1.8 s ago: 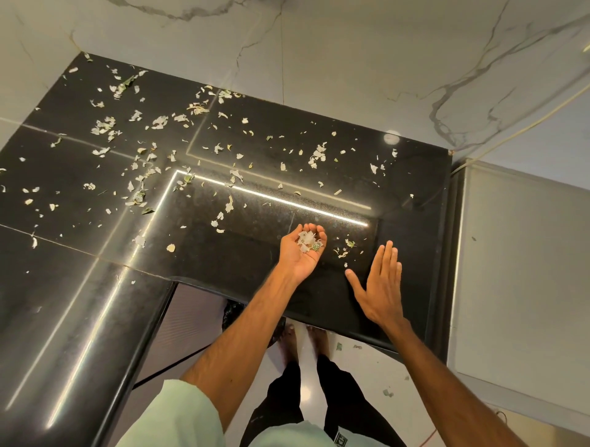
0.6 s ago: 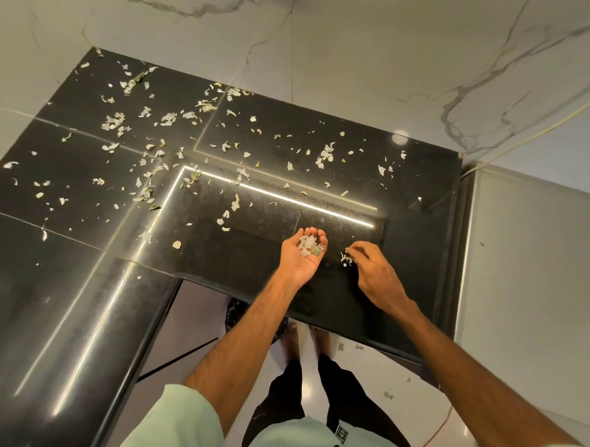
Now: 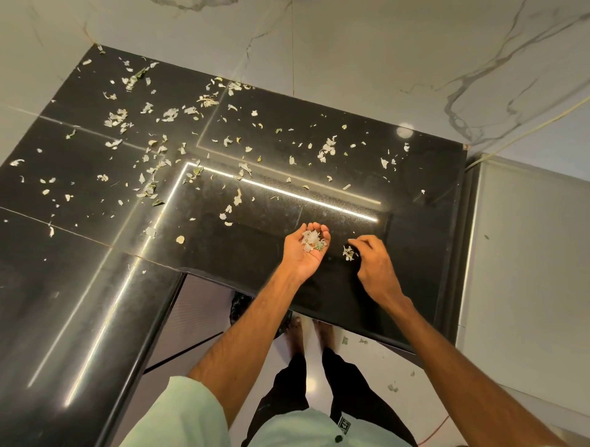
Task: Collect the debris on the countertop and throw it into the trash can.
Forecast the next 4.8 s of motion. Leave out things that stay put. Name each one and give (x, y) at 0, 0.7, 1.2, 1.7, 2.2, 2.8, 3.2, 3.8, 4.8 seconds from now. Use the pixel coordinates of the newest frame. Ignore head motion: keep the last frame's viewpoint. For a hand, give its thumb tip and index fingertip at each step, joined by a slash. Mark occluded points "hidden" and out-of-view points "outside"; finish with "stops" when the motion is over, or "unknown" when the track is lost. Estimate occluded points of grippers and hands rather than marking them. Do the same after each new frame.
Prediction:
handful of white and green vegetable scraps: (313, 241) (309, 247) (306, 248) (300, 249) (294, 252) (299, 245) (298, 242) (293, 238) (272, 248)
small clump of vegetable bits: (348, 253) (346, 247) (348, 254) (346, 250) (332, 255) (302, 243) (300, 242) hidden hidden
left hand: (308, 228)/(316, 227) (305, 235)/(311, 234) (302, 236)/(308, 235) (295, 237)/(301, 235) (289, 241)/(296, 238) (294, 234)/(306, 228) (296, 230)/(305, 228) (287, 226)/(293, 224) (266, 235)/(271, 231)
right hand: (363, 259)/(353, 240) (343, 253)/(342, 235) (352, 276)/(346, 257) (352, 264)/(351, 265) (336, 255)/(331, 254) (306, 250)/(305, 239) (303, 247)/(303, 237) (348, 240)/(344, 230) (328, 247)/(328, 219)

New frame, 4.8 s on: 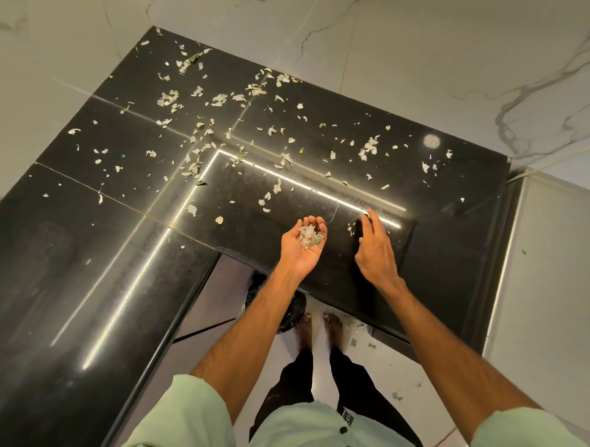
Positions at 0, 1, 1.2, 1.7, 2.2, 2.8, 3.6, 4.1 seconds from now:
handful of white and green vegetable scraps: (310, 237) (308, 245) (309, 245) (312, 245) (333, 229) (343, 199) (337, 190) (325, 203)
left hand: (305, 224)/(312, 221) (304, 232)/(311, 229) (304, 233)/(311, 230) (304, 234)/(314, 230) (328, 215)/(338, 213) (343, 185)/(351, 182) (334, 176)/(339, 173) (320, 188)/(327, 186)
right hand: (363, 243)/(365, 216) (358, 238)/(352, 243) (356, 238)/(350, 245) (323, 235)/(321, 228) (361, 213)/(360, 207) (432, 174)/(470, 171) (382, 168)/(395, 148) (349, 254)/(391, 212)

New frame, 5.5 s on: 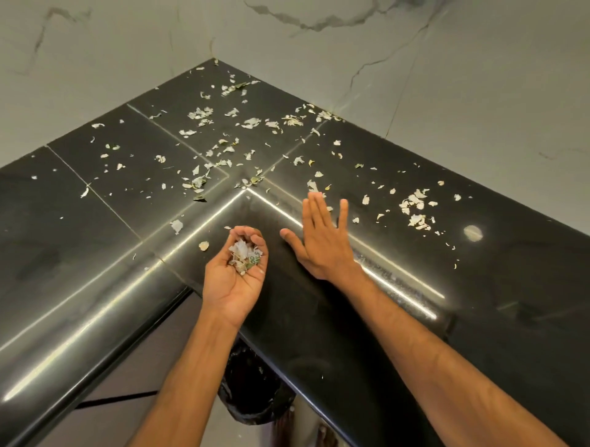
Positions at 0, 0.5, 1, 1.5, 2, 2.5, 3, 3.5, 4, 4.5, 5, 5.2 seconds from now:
handful of white and green vegetable scraps: (244, 256) (307, 236) (340, 210) (346, 216) (348, 216) (349, 218) stops
pile of white vegetable flakes: (417, 209) (417, 209) (414, 207) (433, 209) (420, 222) (425, 213) (421, 211) (414, 223) (420, 230) (427, 227) (420, 220) (416, 217)
left hand: (239, 236)/(242, 230) (303, 217)/(310, 211) (336, 194)/(345, 188) (341, 197)/(351, 194) (343, 197)/(354, 194) (345, 198)/(356, 195) (344, 199)/(357, 197) stops
right hand: (285, 229)/(308, 200) (331, 210)/(353, 184) (347, 178)/(370, 163) (369, 172)/(405, 158) (415, 170)/(425, 189) (447, 193)/(449, 178) (430, 198)/(434, 180) (405, 218)/(401, 203) (403, 225)/(403, 222) (416, 250)/(473, 226) (406, 230)/(426, 191) (409, 234)/(404, 204)

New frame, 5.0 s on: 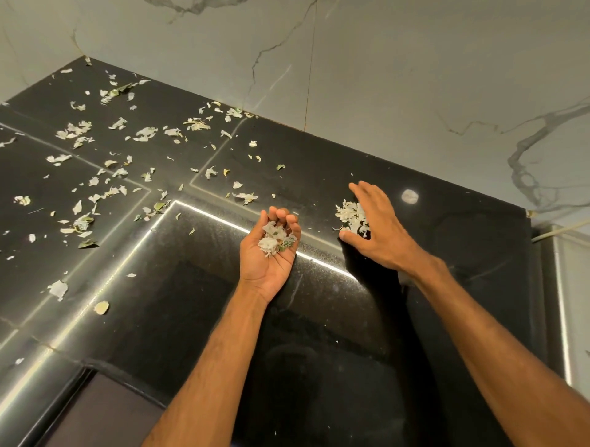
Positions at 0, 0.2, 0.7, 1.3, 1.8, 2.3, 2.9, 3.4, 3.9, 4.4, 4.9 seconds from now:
handful of white and green vegetable scraps: (276, 240) (275, 239) (276, 239) (279, 233) (311, 233) (312, 221) (314, 220) (309, 225) (298, 229) (288, 233) (287, 237)
pile of white vegetable flakes: (352, 218) (347, 215) (362, 235) (350, 226) (316, 217) hidden hidden hidden hidden hidden hidden
left hand: (270, 214)/(281, 212) (271, 214)/(281, 212) (271, 214)/(282, 212) (271, 211)/(286, 201) (298, 216)/(319, 203) (297, 206)/(316, 194) (299, 204)/(315, 190) (297, 209)/(310, 195) (287, 212)/(300, 199) (277, 216)/(290, 202) (278, 220)/(289, 207)
right hand: (340, 232)/(353, 186) (344, 235)/(333, 203) (372, 256)/(357, 239) (352, 221)/(350, 212) (315, 214)/(309, 201) (326, 224)/(314, 192) (325, 202)/(329, 187) (386, 243)/(407, 219) (339, 230)/(375, 198) (340, 220)/(342, 192) (337, 261)/(337, 228)

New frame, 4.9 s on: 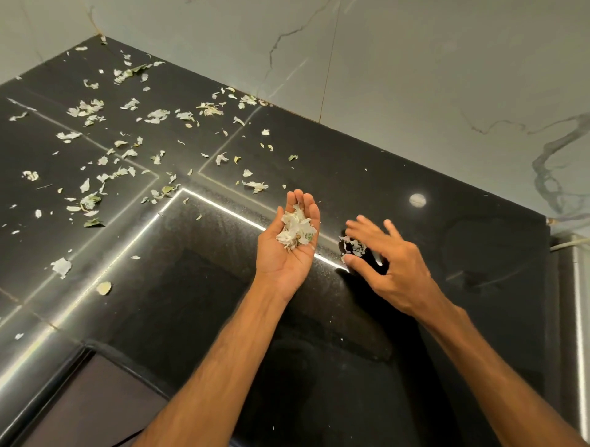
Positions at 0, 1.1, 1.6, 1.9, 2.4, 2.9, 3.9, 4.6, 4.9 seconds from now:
handful of white and green vegetable scraps: (296, 229) (298, 233) (298, 234) (297, 234) (298, 235) (299, 238) (312, 242) stops
left hand: (287, 211)/(301, 198) (289, 216)/(304, 203) (289, 217)/(303, 205) (288, 218)/(303, 205) (288, 218)/(303, 205) (290, 220)/(305, 208) (298, 226)/(320, 216) stops
right hand: (347, 257)/(349, 223) (336, 246)/(350, 206) (362, 236)/(358, 223) (363, 264)/(343, 229) (363, 261)/(357, 258) (373, 243)/(360, 244) (320, 212)/(316, 204) (327, 210)/(316, 206) (322, 206)/(325, 201)

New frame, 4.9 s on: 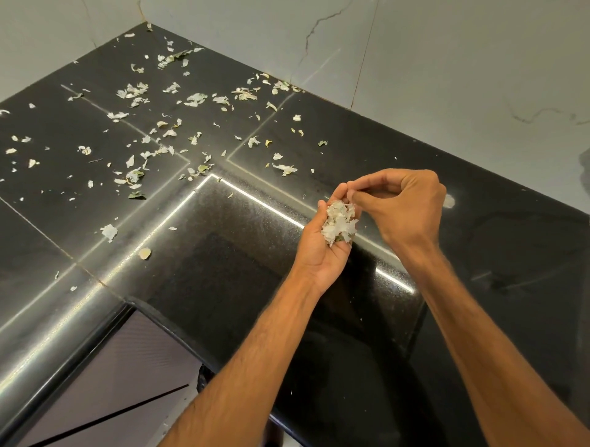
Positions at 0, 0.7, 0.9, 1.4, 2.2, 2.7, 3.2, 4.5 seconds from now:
handful of white and green vegetable scraps: (339, 223) (336, 224) (337, 224) (335, 223) (330, 234) (319, 264) (226, 317) (214, 393)
left hand: (324, 206)/(347, 197) (325, 206)/(345, 196) (325, 206)/(345, 195) (324, 207)/(342, 196) (321, 216)/(339, 204) (304, 242)/(326, 233) (210, 295)/(233, 278) (210, 377)/(215, 378)
right hand: (351, 187)/(354, 182) (397, 232)/(432, 208) (364, 243)/(399, 212) (385, 233)/(378, 225) (367, 235)/(366, 226) (329, 240)/(326, 232) (238, 295)/(232, 286) (241, 391)/(235, 386)

